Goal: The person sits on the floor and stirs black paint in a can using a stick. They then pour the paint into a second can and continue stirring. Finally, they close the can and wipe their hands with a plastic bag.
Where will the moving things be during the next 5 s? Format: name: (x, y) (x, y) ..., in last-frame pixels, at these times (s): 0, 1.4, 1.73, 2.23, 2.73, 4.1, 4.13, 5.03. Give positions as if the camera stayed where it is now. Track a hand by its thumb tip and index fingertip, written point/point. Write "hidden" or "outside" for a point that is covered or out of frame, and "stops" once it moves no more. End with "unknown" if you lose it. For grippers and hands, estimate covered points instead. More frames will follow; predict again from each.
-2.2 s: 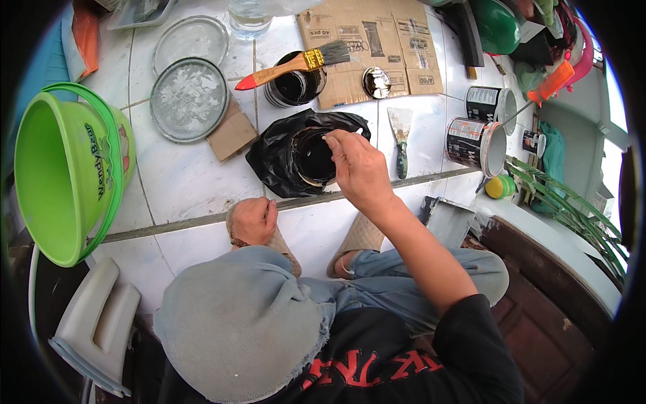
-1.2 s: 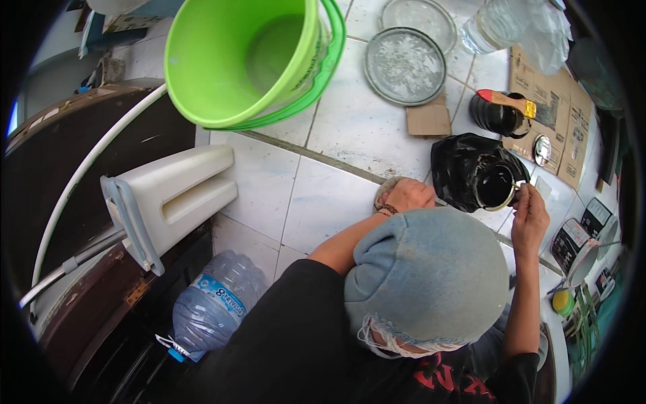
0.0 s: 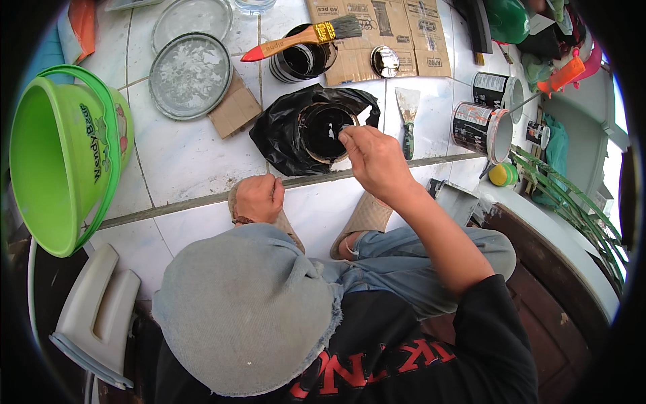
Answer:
wooden stirring stick: (343, 128) (338, 117) (341, 119) (313, 140) (341, 128) (316, 140) (321, 126) (339, 112)
right hand: (341, 134)/(342, 127) (344, 125)/(344, 119) (341, 132)/(339, 124) (326, 142)/(323, 135) (344, 137)/(342, 128) (330, 144)/(331, 138) (334, 138)/(336, 131) (343, 123)/(343, 116)

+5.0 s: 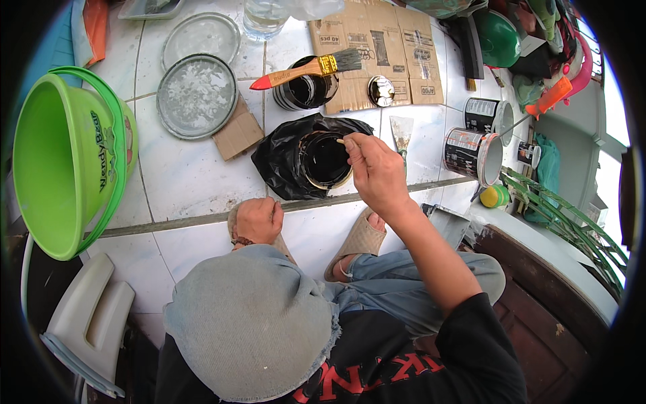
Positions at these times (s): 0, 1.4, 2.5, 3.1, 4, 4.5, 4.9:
wooden stirring stick: (340, 141) (341, 145) (373, 177) (401, 206) (392, 204) (346, 156) (342, 161)
right hand: (343, 151)/(343, 145) (347, 156)/(346, 151) (410, 198)/(409, 190) (454, 244)/(448, 237) (433, 231)/(431, 223) (350, 163)/(352, 155) (346, 163)/(347, 158)

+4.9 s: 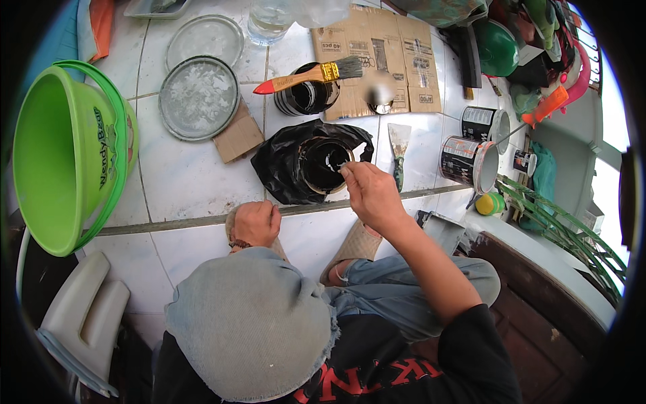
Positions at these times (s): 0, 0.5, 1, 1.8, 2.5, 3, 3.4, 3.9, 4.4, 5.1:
wooden stirring stick: (339, 167) (349, 164) (354, 159) (354, 159) (354, 159) (354, 159) (354, 159) (354, 159) (329, 164) (341, 162)
paintbrush with red-tipped wooden handle: (310, 76) (310, 76) (309, 75) (460, 131) (400, 201) (399, 200) (415, 189) (409, 203) stops
black-stained plastic cup: (306, 93) (306, 93) (306, 93) (306, 93) (306, 93) (306, 93) (306, 93) (305, 92) (287, 110) (297, 177)
left hand: (274, 209)/(267, 213) (263, 194)/(257, 196) (261, 84)/(255, 91) (409, 161)/(397, 166) (262, 241)/(244, 241) (265, 228)/(245, 244) (255, 196)/(237, 205) (299, 129)/(294, 70) (266, 130)/(267, 74) (254, 199)/(277, 145)
right hand: (343, 169)/(343, 164) (362, 154)/(366, 149) (441, 122)/(433, 123) (423, 145)/(400, 131) (388, 213)/(395, 215) (388, 217)/(397, 219) (396, 190)/(401, 190) (366, 171)/(368, 158) (334, 165)/(336, 159) (338, 164)/(337, 162)

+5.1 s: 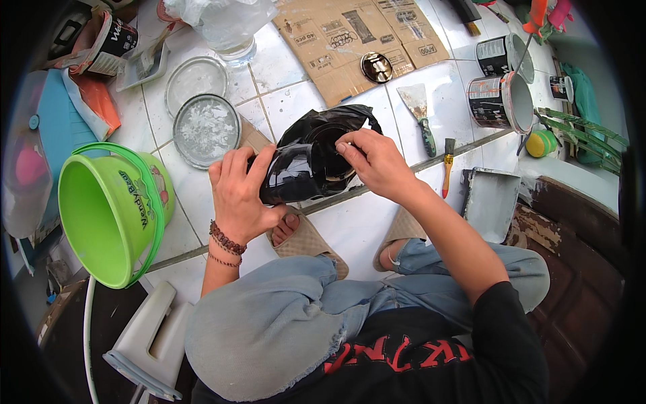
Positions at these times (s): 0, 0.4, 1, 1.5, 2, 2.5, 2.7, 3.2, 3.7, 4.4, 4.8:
wooden stirring stick: (345, 144) (338, 148) (335, 144) hidden hidden hidden hidden hidden hidden hidden (356, 132)
black-stained plastic cup: (290, 174) (290, 170) (294, 166) (296, 163) (300, 159) (303, 159) (304, 159) (303, 160) (298, 159) (301, 156) (303, 154)
left hand: (273, 203)/(273, 149) (272, 200)/(272, 148) (270, 193)/(274, 143) (269, 191)/(276, 141) (267, 184)/(278, 135) (270, 183)/(286, 135) (270, 183)/(286, 135) (269, 183)/(286, 136) (263, 180)/(289, 135) (259, 171)/(293, 134) (266, 161)/(296, 137)
right hand: (342, 147)/(343, 145) (345, 145)/(343, 139) (344, 152)/(342, 144) (337, 157)/(337, 148) (339, 150)/(339, 144) (342, 141)/(344, 137) (340, 148)/(342, 144) (339, 147)/(339, 144) (343, 143)/(343, 143) (349, 143)/(348, 140) (356, 144)/(354, 143)

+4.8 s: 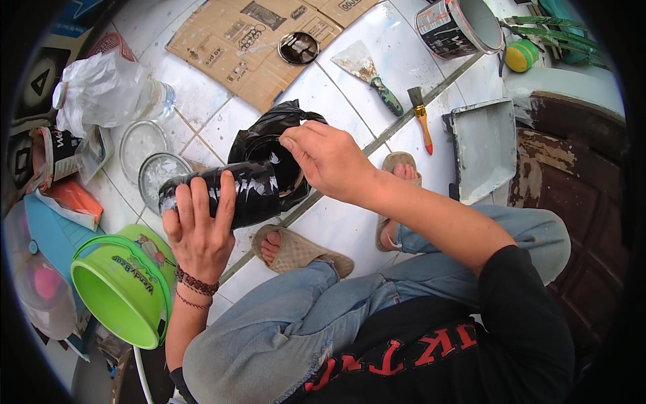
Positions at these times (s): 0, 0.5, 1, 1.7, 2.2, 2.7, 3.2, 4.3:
wooden stirring stick: (280, 140) (283, 145) (285, 140) (282, 145) (278, 147) (280, 151) (279, 147) (304, 159)
black-stained plastic cup: (226, 196) (230, 199) (230, 198) (234, 198) (231, 205) (207, 189) (203, 175) (198, 171)
left hand: (209, 208)/(223, 174) (222, 207)/(233, 178) (220, 217)/(223, 177) (240, 227)/(205, 184) (244, 220)/(201, 185) (240, 196)/(188, 171) (234, 184)/(189, 167) (210, 189)/(162, 169)
right hand: (288, 152)/(287, 150) (288, 154)/(288, 151) (290, 151)/(288, 146) (288, 151)/(286, 145) (285, 157)/(285, 151) (287, 161)/(285, 155) (287, 158)/(286, 150) (359, 147)/(349, 142)

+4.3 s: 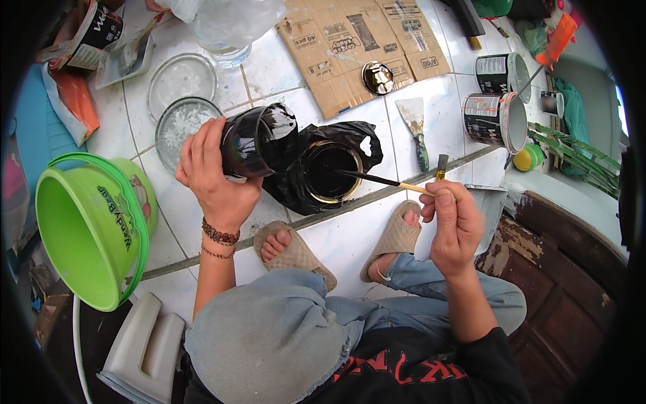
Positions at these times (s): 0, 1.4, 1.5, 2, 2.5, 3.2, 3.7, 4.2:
wooden stirring stick: (386, 182) (397, 175) (399, 174) (383, 192) (346, 182) (280, 83) (271, 64) (281, 83)
black-stained plastic cup: (257, 140) (285, 181) (285, 179) (299, 179) (306, 178) (274, 108) (270, 89) (262, 100)
left hand: (255, 163)/(224, 117) (264, 210)/(275, 153) (264, 209)/(275, 152) (282, 211)/(289, 151) (304, 210)/(278, 142) (294, 149)/(261, 92) (298, 111)/(255, 75) (289, 123)/(244, 86)
right hand: (438, 192)/(427, 185) (459, 176)/(442, 173) (460, 175)/(442, 172) (432, 200)/(414, 189) (385, 201)/(386, 179) (304, 52)/(305, 44) (362, 197)/(371, 167) (325, 211)/(354, 164)

